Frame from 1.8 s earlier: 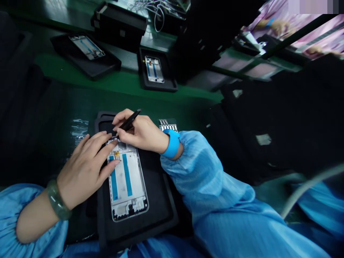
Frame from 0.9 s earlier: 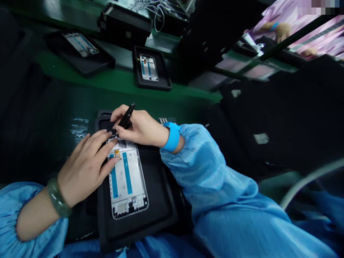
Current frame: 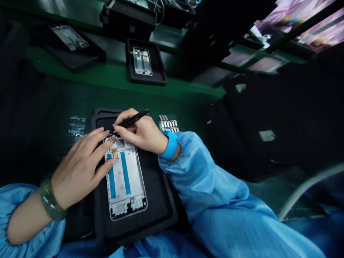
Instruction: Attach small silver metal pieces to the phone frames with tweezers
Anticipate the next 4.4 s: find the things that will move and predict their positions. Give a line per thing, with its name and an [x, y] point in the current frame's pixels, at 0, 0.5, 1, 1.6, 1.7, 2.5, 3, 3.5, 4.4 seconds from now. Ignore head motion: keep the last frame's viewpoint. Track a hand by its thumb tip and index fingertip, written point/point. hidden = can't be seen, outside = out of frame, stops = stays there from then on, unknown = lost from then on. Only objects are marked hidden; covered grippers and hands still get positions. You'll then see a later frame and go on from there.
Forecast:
black tweezers: [132, 120] [131, 123] [132, 123] [128, 124] [134, 122] [133, 125] [137, 132] [138, 150] [137, 165]
right hand: [116, 128]/[116, 124] [115, 130]/[115, 126] [116, 129]/[115, 126] [115, 130]/[114, 125] [117, 128]/[116, 123] [119, 130]/[118, 126] [119, 137]/[120, 132] [126, 143]/[119, 142] [122, 151]/[120, 150]

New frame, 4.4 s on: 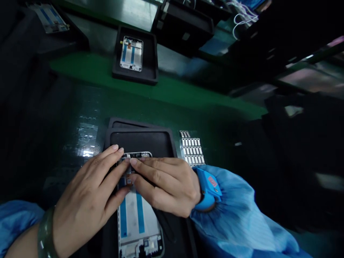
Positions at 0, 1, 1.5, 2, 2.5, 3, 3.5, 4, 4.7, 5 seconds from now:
black tweezers: [159, 209] [164, 173] [169, 171] [166, 173] [167, 183] [158, 147] [159, 153] [157, 156] [157, 154] [155, 153]
right hand: [138, 183]/[135, 179] [139, 169]/[137, 165] [140, 170]/[140, 164] [140, 170]/[136, 166] [144, 174]/[136, 170] [138, 153]/[138, 145] [137, 158]/[138, 151] [136, 160]/[135, 153] [135, 159]/[136, 153] [134, 157]/[134, 151]

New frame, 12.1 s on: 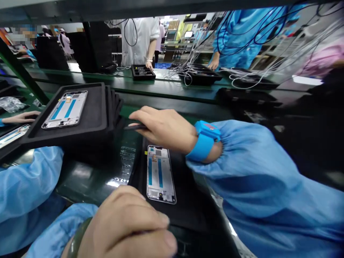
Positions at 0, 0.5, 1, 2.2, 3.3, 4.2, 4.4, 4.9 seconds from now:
black tweezers: [135, 127] [174, 140] [190, 139] [173, 156] [174, 163] [173, 169] [173, 169] [173, 164]
silver phone frame with blue strips: [160, 174] [158, 176] [162, 187] stops
black foam tray: [168, 179] [167, 182] [172, 190] [168, 186] stops
right hand: [135, 128]/[132, 119] [171, 142]/[169, 137] [181, 138]/[174, 137] [161, 156]/[161, 155] [162, 160]/[159, 160] stops

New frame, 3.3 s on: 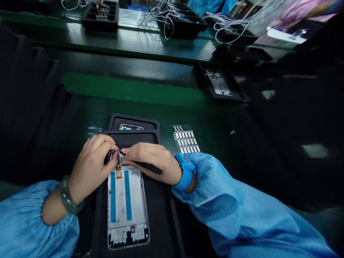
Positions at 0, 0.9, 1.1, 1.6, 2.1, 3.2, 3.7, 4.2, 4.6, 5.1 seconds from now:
black tweezers: [144, 165] [143, 173] [143, 173] [144, 166] [143, 157] [157, 136] [163, 126] [147, 148] [148, 160] [148, 159]
silver phone frame with blue strips: [127, 199] [127, 199] [127, 199] [127, 199] [127, 199] [130, 211] [134, 215] [134, 217] stops
left hand: [115, 153]/[117, 151] [116, 152]/[118, 151] [115, 151]/[118, 150] [116, 152]/[117, 151] [115, 152]/[117, 152] [116, 167]/[115, 159] [117, 164]/[112, 156] [119, 166]/[115, 156] [119, 169]/[116, 157] [119, 169]/[116, 159]
right hand: [127, 164]/[124, 163] [129, 165]/[124, 164] [130, 164]/[123, 163] [125, 165]/[126, 162] [126, 159]/[125, 157] [136, 138]/[139, 135] [147, 127]/[152, 122] [123, 159]/[129, 151] [123, 169]/[127, 163] [122, 168]/[125, 162]

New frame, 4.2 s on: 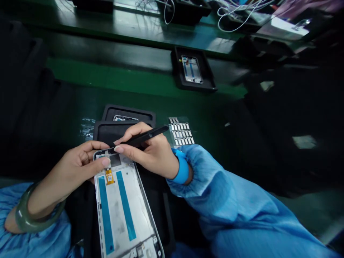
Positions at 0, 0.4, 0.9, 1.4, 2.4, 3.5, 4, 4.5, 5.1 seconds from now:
black tweezers: [141, 139] [141, 151] [141, 150] [139, 143] [165, 86] [182, 83] [188, 145] [235, 204] [203, 112]
silver phone frame with blue strips: [126, 206] [128, 207] [127, 208] [128, 211] [125, 148] [101, 48] stops
black foam tray: [129, 192] [129, 192] [129, 192] [129, 192] [127, 146] [106, 55] stops
silver phone frame with blue strips: [191, 70] [191, 70] [191, 70] [191, 70] [191, 70] [172, 63] [173, 109] [141, 194] [141, 194]
black foam tray: [193, 70] [193, 70] [193, 70] [193, 70] [193, 70] [175, 64] [174, 114] [142, 193] [142, 193]
left hand: [112, 158]/[109, 147] [112, 161]/[110, 149] [112, 160]/[110, 150] [112, 159]/[110, 148] [85, 138]/[79, 121] [109, 163]/[104, 139] [102, 148]/[100, 133] [110, 154]/[98, 129] [194, 162]/[187, 139]
right hand: [116, 150]/[121, 142] [115, 160]/[119, 154] [115, 159]/[118, 153] [116, 153]/[120, 145] [156, 89]/[160, 94] [180, 88]/[180, 81] [191, 144]/[184, 136] [228, 209]/[204, 200] [189, 110]/[192, 111]

